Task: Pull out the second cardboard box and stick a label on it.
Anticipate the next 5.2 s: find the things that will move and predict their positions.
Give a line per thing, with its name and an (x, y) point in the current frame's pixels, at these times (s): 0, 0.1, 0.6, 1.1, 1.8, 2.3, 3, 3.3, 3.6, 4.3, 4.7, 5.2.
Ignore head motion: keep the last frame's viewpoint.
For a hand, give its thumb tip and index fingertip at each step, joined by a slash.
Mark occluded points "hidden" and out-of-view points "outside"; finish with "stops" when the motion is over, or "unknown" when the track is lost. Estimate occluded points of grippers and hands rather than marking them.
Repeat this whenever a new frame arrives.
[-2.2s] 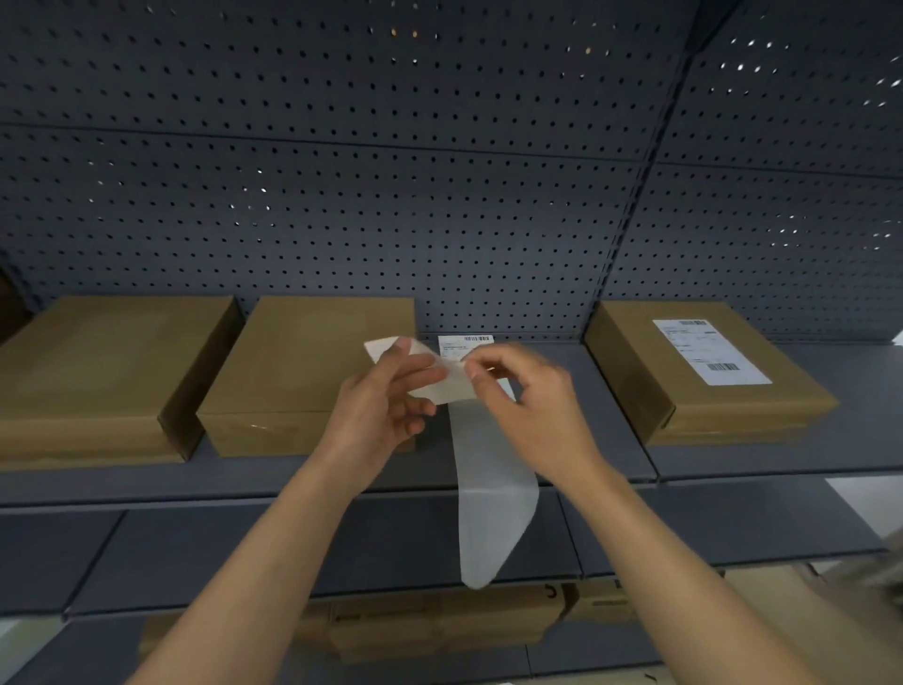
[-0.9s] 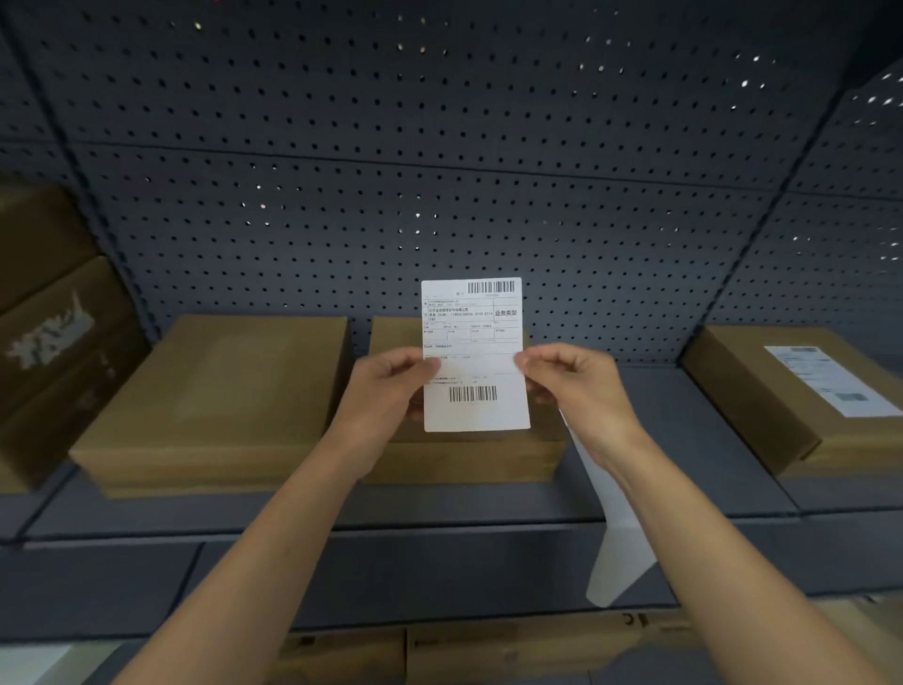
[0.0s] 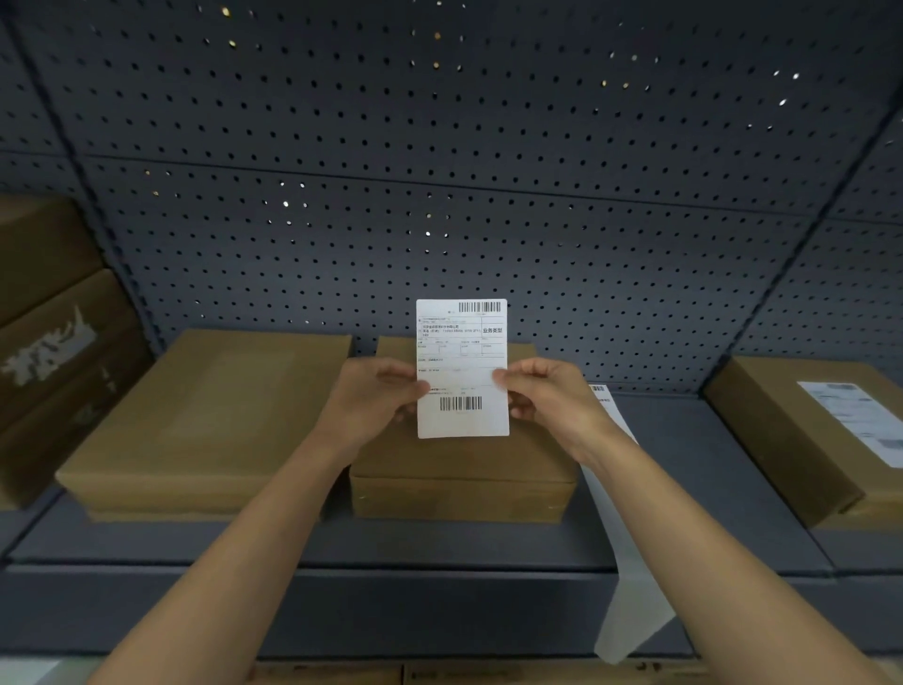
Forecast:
white shipping label: (463, 367) (462, 369) (469, 376) (469, 381) (472, 382) (477, 380) (467, 388) (464, 383) (450, 389) stops
left hand: (426, 383)/(424, 379) (427, 386)/(423, 377) (439, 419)/(427, 369) (438, 432)/(432, 373) (441, 431)/(428, 347) (435, 429)/(411, 357) (434, 387)/(397, 358) (432, 364)/(393, 346) (430, 356)/(394, 344) (416, 397)/(384, 377) (417, 405)/(369, 378) (406, 403)/(376, 386)
right hand: (494, 375)/(495, 380) (493, 385)/(498, 379) (491, 417)/(500, 395) (492, 427)/(499, 400) (486, 429)/(497, 393) (489, 432)/(506, 381) (488, 391)/(510, 388) (490, 365)/(512, 378) (494, 355)/(511, 375) (478, 471)/(468, 427) (469, 435)/(465, 379) (455, 428)/(460, 368)

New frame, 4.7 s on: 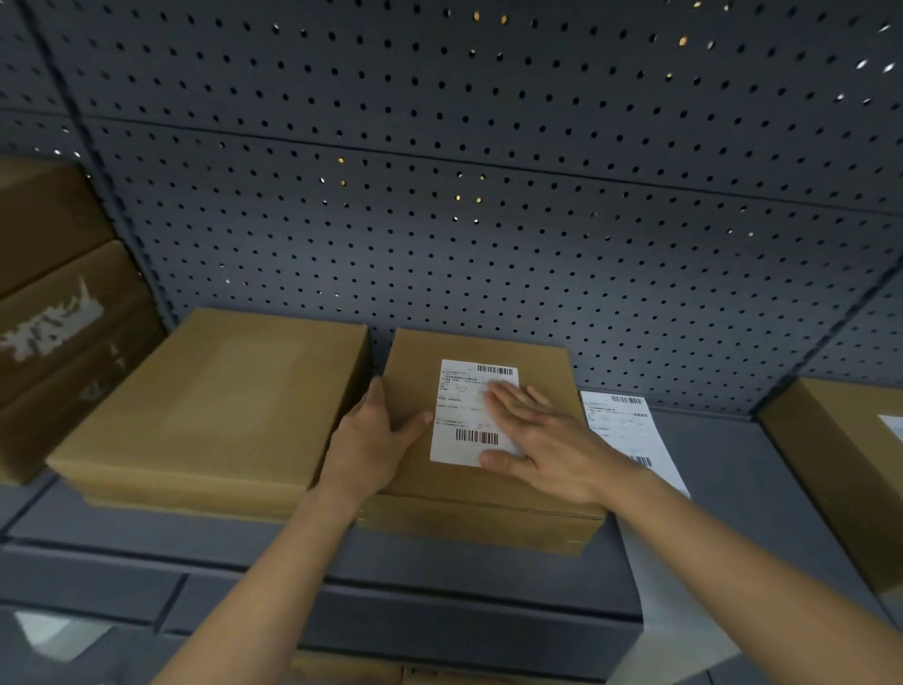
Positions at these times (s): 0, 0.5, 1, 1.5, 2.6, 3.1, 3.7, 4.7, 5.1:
left hand: (430, 411)/(381, 375) (418, 408)/(388, 384) (418, 409)/(393, 388) (417, 408)/(392, 383) (401, 401)/(375, 376) (403, 402)/(374, 377) (402, 401)/(382, 375) (388, 461)/(376, 433) (386, 459)/(374, 435)
right hand: (484, 456)/(485, 385) (469, 446)/(480, 371) (467, 530)/(454, 426) (444, 412)/(452, 352) (416, 405)/(431, 343) (410, 513)/(414, 404) (410, 408)/(425, 353) (579, 479)/(577, 448) (588, 482)/(576, 454)

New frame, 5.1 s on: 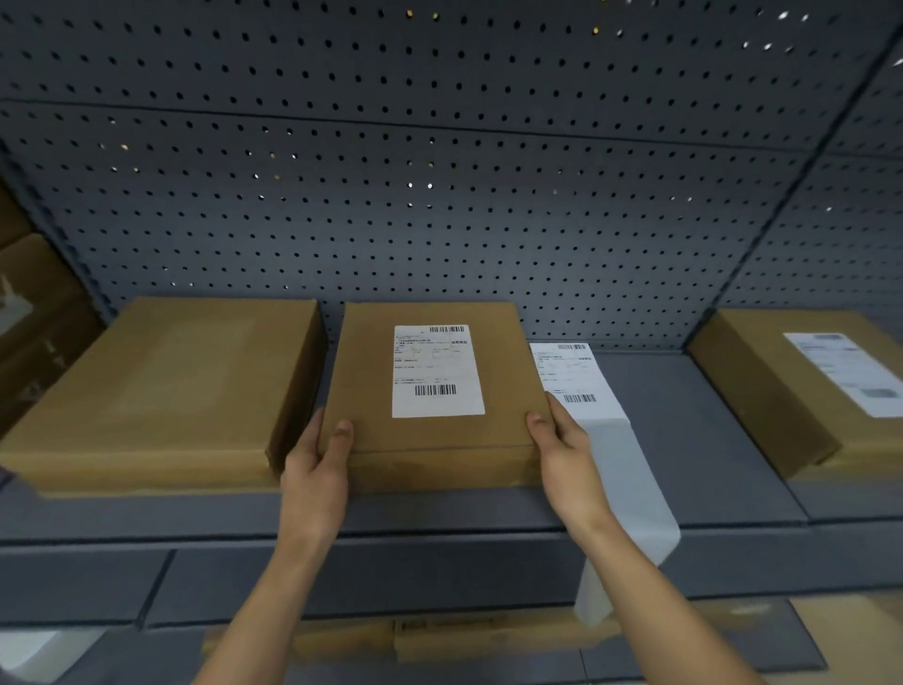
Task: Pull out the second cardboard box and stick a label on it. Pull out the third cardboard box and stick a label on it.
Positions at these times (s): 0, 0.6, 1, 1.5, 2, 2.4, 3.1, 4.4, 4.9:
flat cardboard box: (433, 393) (524, 390) (842, 427) outside outside outside (890, 346) (782, 347) (782, 347)
left hand: (343, 415)/(332, 398) (419, 422)/(406, 382) (729, 478)/(727, 419) outside outside/(877, 332) outside/(885, 330) outside outside outside
right hand: (534, 416)/(523, 393) (643, 429)/(646, 393) outside outside outside outside outside (619, 601)/(564, 531) (243, 676)/(220, 596)

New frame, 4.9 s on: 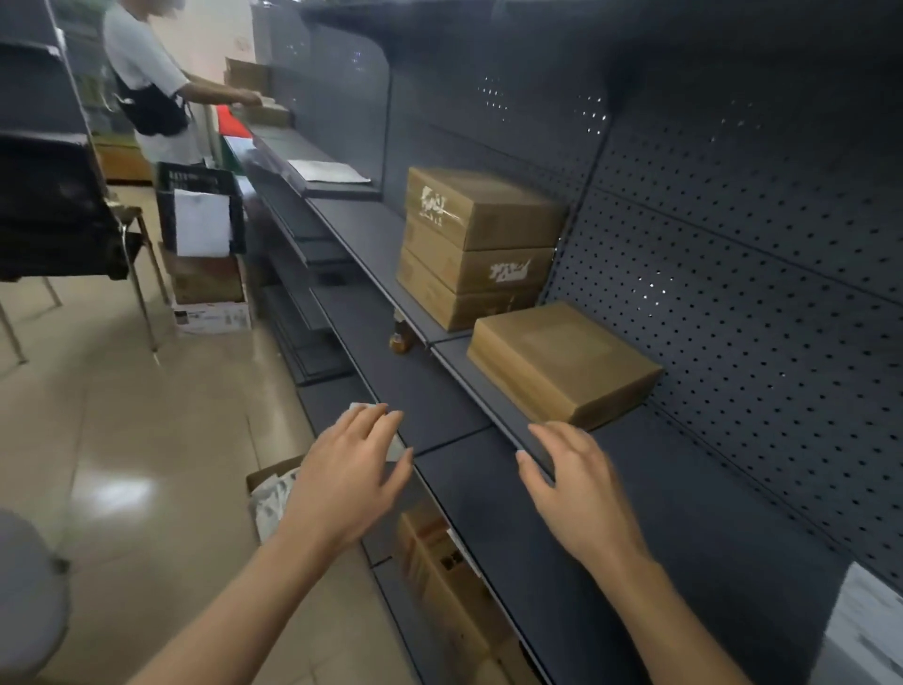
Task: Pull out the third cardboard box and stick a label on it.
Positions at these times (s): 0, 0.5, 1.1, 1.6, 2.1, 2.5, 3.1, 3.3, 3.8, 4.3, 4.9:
flat cardboard box: (562, 364) (562, 364) (566, 389) (600, 398) (682, 469) (683, 467) (681, 455) stops
white shipping label: (868, 628) (868, 628) (868, 628) (868, 628) (868, 628) (868, 628) (868, 628) (868, 628) (868, 628) outside outside
label backing strip: (854, 669) (854, 669) (854, 669) (854, 669) (854, 669) (854, 669) (854, 669) (854, 669) outside outside outside
left hand: (410, 445)/(397, 416) (477, 323)/(469, 306) (518, 321)/(517, 303) (545, 334)/(546, 313) (635, 414)/(625, 382) (638, 420)/(631, 388) (737, 479)/(752, 469) (802, 540)/(816, 538) (882, 680)/(879, 676) outside outside
right hand: (523, 450)/(533, 421) (558, 354)/(574, 342) (585, 372)/(604, 390) (619, 393)/(657, 404) (747, 500)/(766, 509) (755, 508)/(788, 521) outside/(896, 682) outside outside outside outside

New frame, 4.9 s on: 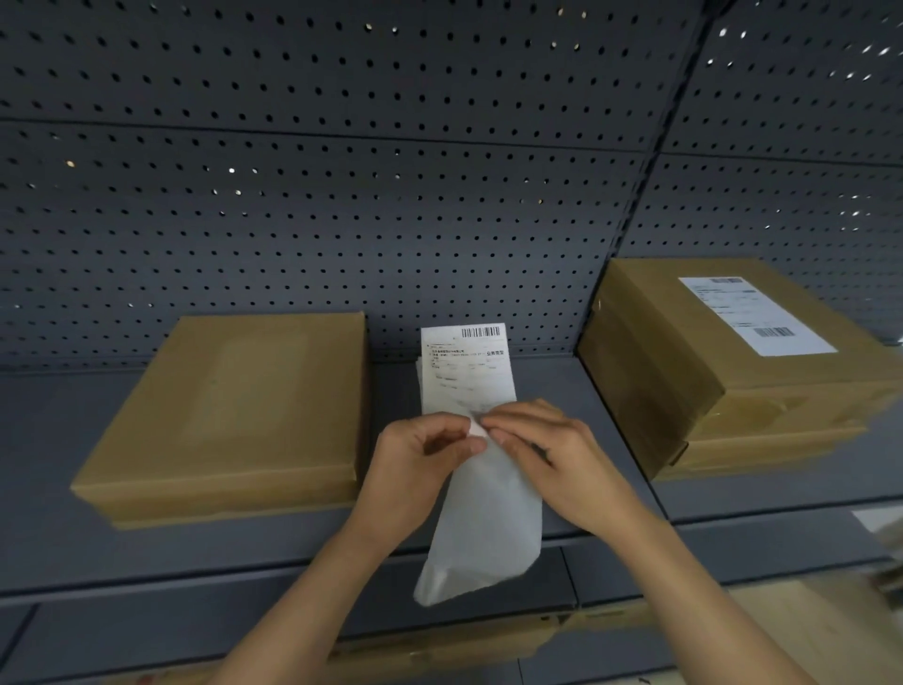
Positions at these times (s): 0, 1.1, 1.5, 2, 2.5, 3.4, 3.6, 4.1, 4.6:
white shipping label: (467, 370) (473, 380) (500, 389) (519, 378) (534, 342) (483, 277) (444, 305) (266, 353) (285, 396)
label backing strip: (488, 494) (476, 499) (474, 494) (459, 495) (461, 496) (322, 454) stops
left hand: (480, 443)/(488, 434) (458, 464)/(469, 460) (442, 497)/(445, 501) (421, 514)/(416, 529) (418, 526)/(417, 538) (407, 563)/(419, 533) (350, 461)/(370, 462) (199, 392)/(229, 389) (164, 406)/(187, 392)
right hand: (495, 435)/(478, 417) (511, 416)/(498, 414) (536, 362)/(523, 360) (552, 327)/(537, 324) (570, 281)/(557, 280) (552, 241)/(534, 241) (484, 265)/(465, 261) (241, 429)/(236, 413) (261, 377)/(256, 377)

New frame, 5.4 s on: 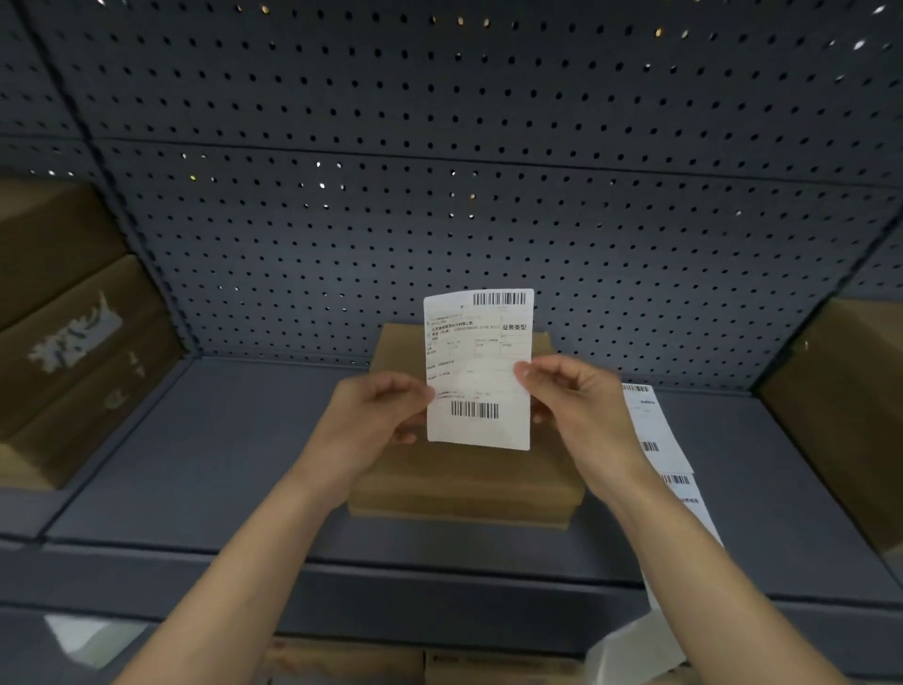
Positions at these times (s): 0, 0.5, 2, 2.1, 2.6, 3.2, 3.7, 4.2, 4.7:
white shipping label: (478, 369) (470, 377) (469, 389) (470, 388) (466, 390) (470, 388) (469, 404) (471, 409) (472, 412)
left hand: (431, 389)/(436, 398) (423, 389)/(424, 390) (436, 437)/(429, 408) (436, 439)/(428, 408) (435, 437)/(428, 408) (435, 435)/(421, 393) (436, 413)/(389, 359) (440, 370)/(401, 341) (436, 349)/(400, 328)
right hand: (521, 367)/(512, 368) (492, 397)/(498, 379) (494, 430)/(499, 396) (492, 433)/(497, 396) (484, 453)/(490, 396) (485, 446)/(490, 380) (487, 411)/(520, 364) (496, 367)/(524, 343) (500, 351)/(524, 336)

